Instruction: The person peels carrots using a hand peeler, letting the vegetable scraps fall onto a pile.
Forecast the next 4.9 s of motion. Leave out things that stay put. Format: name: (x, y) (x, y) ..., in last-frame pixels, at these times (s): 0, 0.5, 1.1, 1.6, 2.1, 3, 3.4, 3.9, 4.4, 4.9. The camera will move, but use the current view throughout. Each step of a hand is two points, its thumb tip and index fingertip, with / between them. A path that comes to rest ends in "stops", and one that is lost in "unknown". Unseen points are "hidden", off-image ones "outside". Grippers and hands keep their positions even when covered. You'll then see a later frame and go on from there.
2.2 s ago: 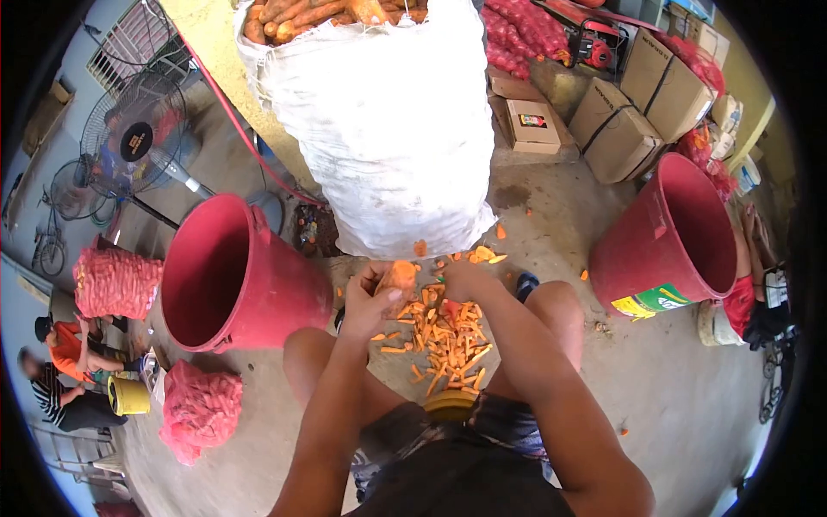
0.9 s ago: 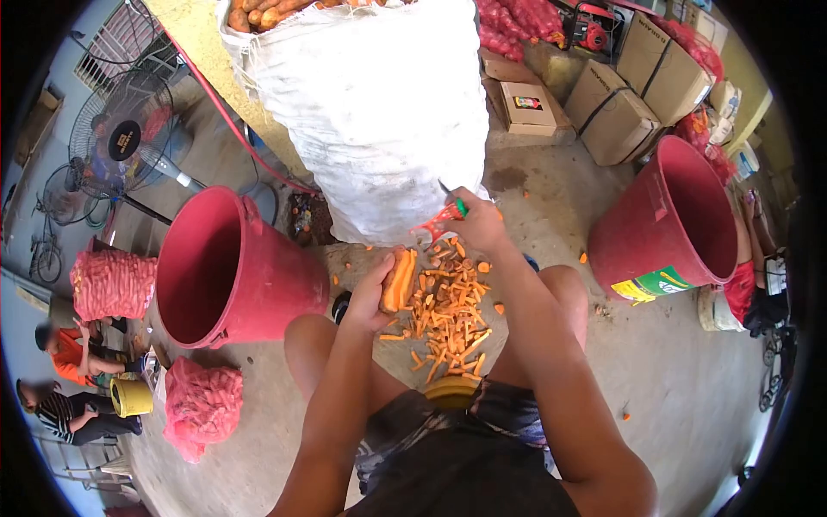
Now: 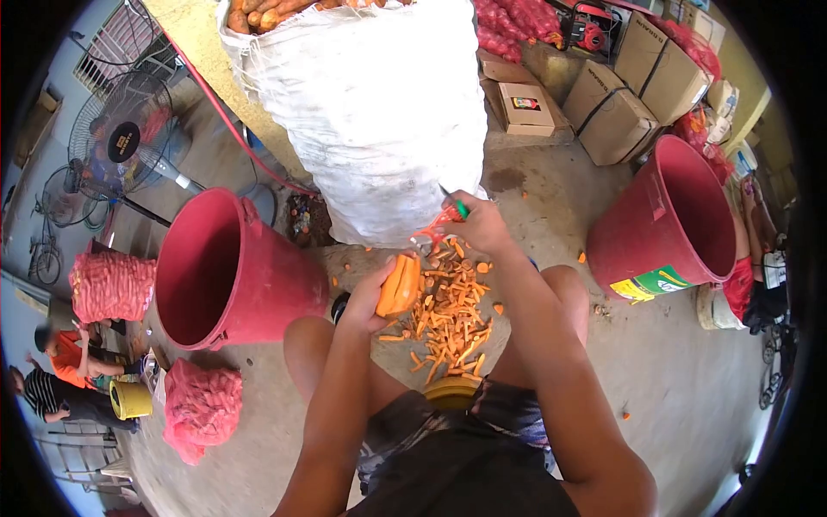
short thick carrot: (399, 286) (395, 284) (394, 281) (394, 284) (395, 291) (377, 268) (386, 271) (383, 267) (388, 272) (382, 260)
green-handled knife: (457, 204) (460, 213) (433, 237) (432, 238) (455, 208) (411, 255) (407, 265) (412, 263) (410, 263) (415, 255)
orange-red hand peeler: (437, 226) (435, 227) (418, 256) (416, 259) (437, 227) (384, 307) (396, 313) (402, 311) (407, 320) (402, 325)
left hand: (386, 256)/(404, 257) (393, 258)/(411, 254) (383, 251)/(398, 243) (383, 250)/(399, 245) (386, 257)/(401, 251) (357, 247)/(362, 240) (367, 245)/(368, 245) (357, 246)/(375, 254) (371, 243)/(387, 252) (356, 249)/(385, 260)
right hand: (440, 233)/(448, 210) (436, 237)/(444, 214) (418, 265)/(420, 234) (420, 267)/(423, 239) (439, 234)/(449, 209) (408, 271)/(420, 262) (387, 304)/(413, 266) (395, 295)/(418, 270) (394, 302)/(419, 267) (391, 280)/(427, 264)

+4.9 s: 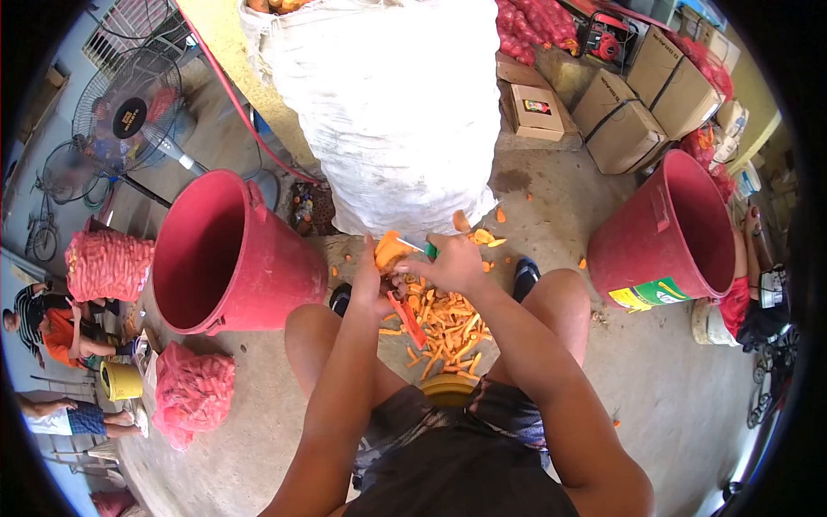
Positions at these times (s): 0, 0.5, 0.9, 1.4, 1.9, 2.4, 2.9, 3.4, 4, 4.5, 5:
green-handled knife: (425, 249) (434, 232) (427, 232) (416, 255) (419, 236) (416, 256) (423, 241) (421, 239) (420, 247) (409, 262) (413, 264)
orange-red hand peeler: (407, 319) (417, 307) (416, 298) (406, 303) (411, 302) (407, 302) (414, 296) (428, 305) (424, 303) (419, 299) hidden
left hand: (364, 239)/(393, 253) (389, 238)/(412, 247) (384, 238)/(400, 229) (381, 238)/(392, 232) (387, 238)/(395, 231) (379, 235)/(395, 230) (369, 239)/(388, 232) (383, 237)/(408, 241) (385, 243)/(401, 241) (371, 238)/(395, 233) (372, 238)/(397, 235)
right hand: (400, 273)/(436, 259) (409, 267)/(442, 245) (406, 285)/(434, 250) (396, 297)/(427, 260) (400, 290)/(430, 248) (393, 284)/(426, 260) (397, 278)/(428, 255) (400, 289)/(428, 248) (392, 289)/(432, 259) (391, 276)/(417, 264) (391, 279)/(420, 265)

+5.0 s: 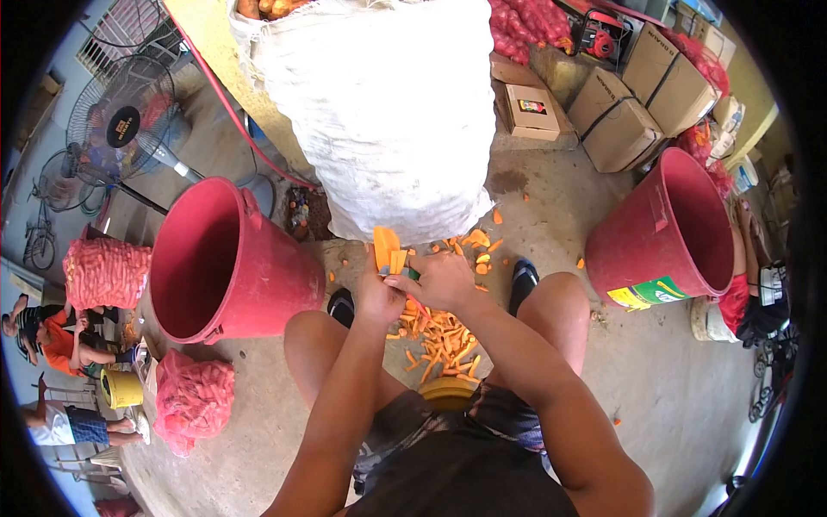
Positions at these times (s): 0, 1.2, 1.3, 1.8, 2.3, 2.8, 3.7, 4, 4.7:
short thick carrot: (386, 251) (390, 264) (390, 264) (391, 255) (392, 252) (183, 281) hidden hidden hidden
green-handled knife: (410, 271) (413, 254) (413, 258) (423, 257) (413, 262) (438, 230) (488, 184) (492, 188) (486, 196)
orange-red hand peeler: hidden hidden hidden (418, 291) (418, 295) (332, 236) (467, 192) (473, 193) (468, 205)
stubby tapered carrot: hidden hidden hidden hidden hidden outside hidden hidden (328, 3)
left hand: (368, 245)/(393, 242) (338, 244)/(384, 236) (337, 243)/(384, 236) (364, 244)/(382, 238) (374, 251)/(388, 245) (227, 231)/(253, 205) outside outside outside
right hand: (387, 287)/(417, 272) (393, 303)/(424, 262) (391, 302)/(423, 263) (398, 282)/(432, 264) (395, 274)/(429, 266) (426, 235)/(429, 244) (491, 198)/(488, 181) (494, 200)/(492, 183) (489, 210)/(485, 194)

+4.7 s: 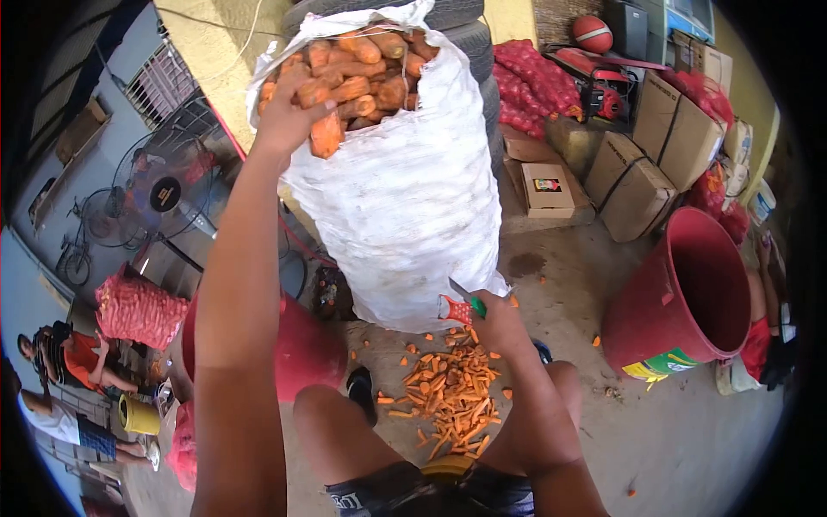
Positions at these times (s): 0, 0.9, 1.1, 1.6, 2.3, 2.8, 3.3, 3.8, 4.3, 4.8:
green-handled knife: (473, 301) (454, 332) (458, 332) (462, 334) (478, 326) (482, 317) (485, 311) (486, 315) (483, 309) (462, 319)
orange-red hand peeler: (456, 310) (440, 347) (443, 349) (447, 350) (466, 343) (468, 333) (470, 326) (469, 330) (468, 328) (448, 338)
stubby tapered carrot: (323, 129) (356, 325) (369, 339) (378, 338) hidden hidden hidden hidden hidden hidden
long slender carrot: (344, 90) (344, 90) (344, 90) (344, 90) (344, 90) (344, 90) (344, 90) (344, 90) (334, 97) (312, 193)
left hand: (335, 108)/(314, 78) (352, 326)/(344, 304) (369, 341)/(361, 318) (364, 336)/(374, 329) (370, 240)/(317, 229) (388, 251)/(331, 245) (396, 264)/(339, 245) (339, 202)/(336, 203) (315, 113)/(305, 102) (300, 224)/(311, 234)
right hand: (474, 314)/(474, 299) (460, 341)/(457, 331) (464, 342)/(461, 332) (469, 342)/(466, 333) (487, 337)/(482, 328) (488, 327)/(486, 318) (491, 320)/(487, 312) (489, 325)/(487, 315) (487, 319)/(485, 310) (465, 328)/(464, 320)

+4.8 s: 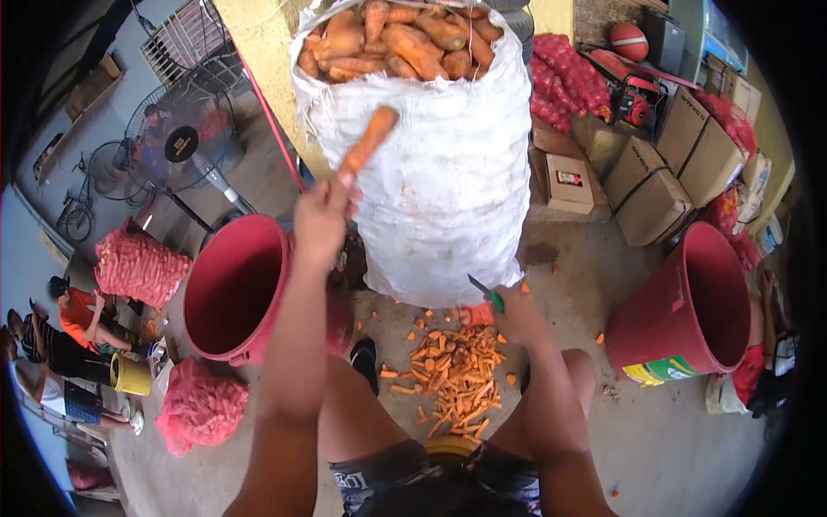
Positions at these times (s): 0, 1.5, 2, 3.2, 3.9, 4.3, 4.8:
green-handled knife: (492, 296) (444, 330) (486, 319) (457, 329) (455, 330) (437, 332) (432, 336)
orange-red hand peeler: (477, 314) hidden (464, 319) (452, 353) (445, 348) (442, 350) (437, 352)
long slender carrot: (366, 145) (428, 325) (408, 328) (384, 325) (403, 326) (416, 340) (417, 338)
left hand: (346, 177)/(354, 190) (421, 338)/(409, 343) (400, 343)/(389, 342) (358, 307)/(368, 294) (392, 314)/(408, 318) (406, 326)/(424, 332) (409, 325)/(423, 325)
right hand: (495, 305)/(494, 297) (454, 342)/(460, 328) (493, 333)/(499, 332) (459, 338)/(462, 332) (457, 340)/(453, 327) (448, 338)/(453, 325) (448, 342)/(450, 329)

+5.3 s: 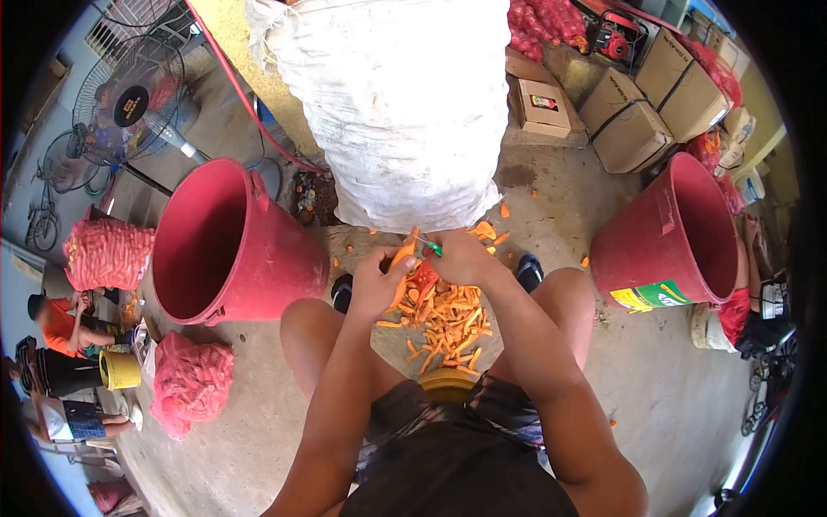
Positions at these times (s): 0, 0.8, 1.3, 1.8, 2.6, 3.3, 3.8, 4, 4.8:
green-handled knife: (432, 246) (463, 212) (435, 243) (433, 247) (469, 212) (448, 239) (473, 206) (466, 223) (450, 241)
orange-red hand peeler: (423, 277) (438, 234) (418, 266) (418, 270) (440, 232) (431, 256) (455, 226) (440, 241) (438, 257)
long slender carrot: (402, 262) (407, 280) (400, 266) (397, 268) (401, 278) (405, 278) (409, 287) (404, 283) (395, 271)
left hand: (408, 260)/(399, 254) (403, 251)/(415, 242) (386, 242)/(403, 243) (387, 241)/(404, 241) (398, 253)/(416, 259) (403, 249)/(420, 253) (404, 255)/(421, 269) (397, 249)/(419, 264) (385, 240)/(398, 242)
right hand: (435, 257)/(433, 252) (438, 241)/(451, 213) (422, 265)/(429, 231) (417, 276)/(425, 242) (445, 236)/(459, 209) (433, 266)/(439, 230) (452, 237)/(465, 210) (443, 248)/(454, 220) (452, 251)/(451, 233)

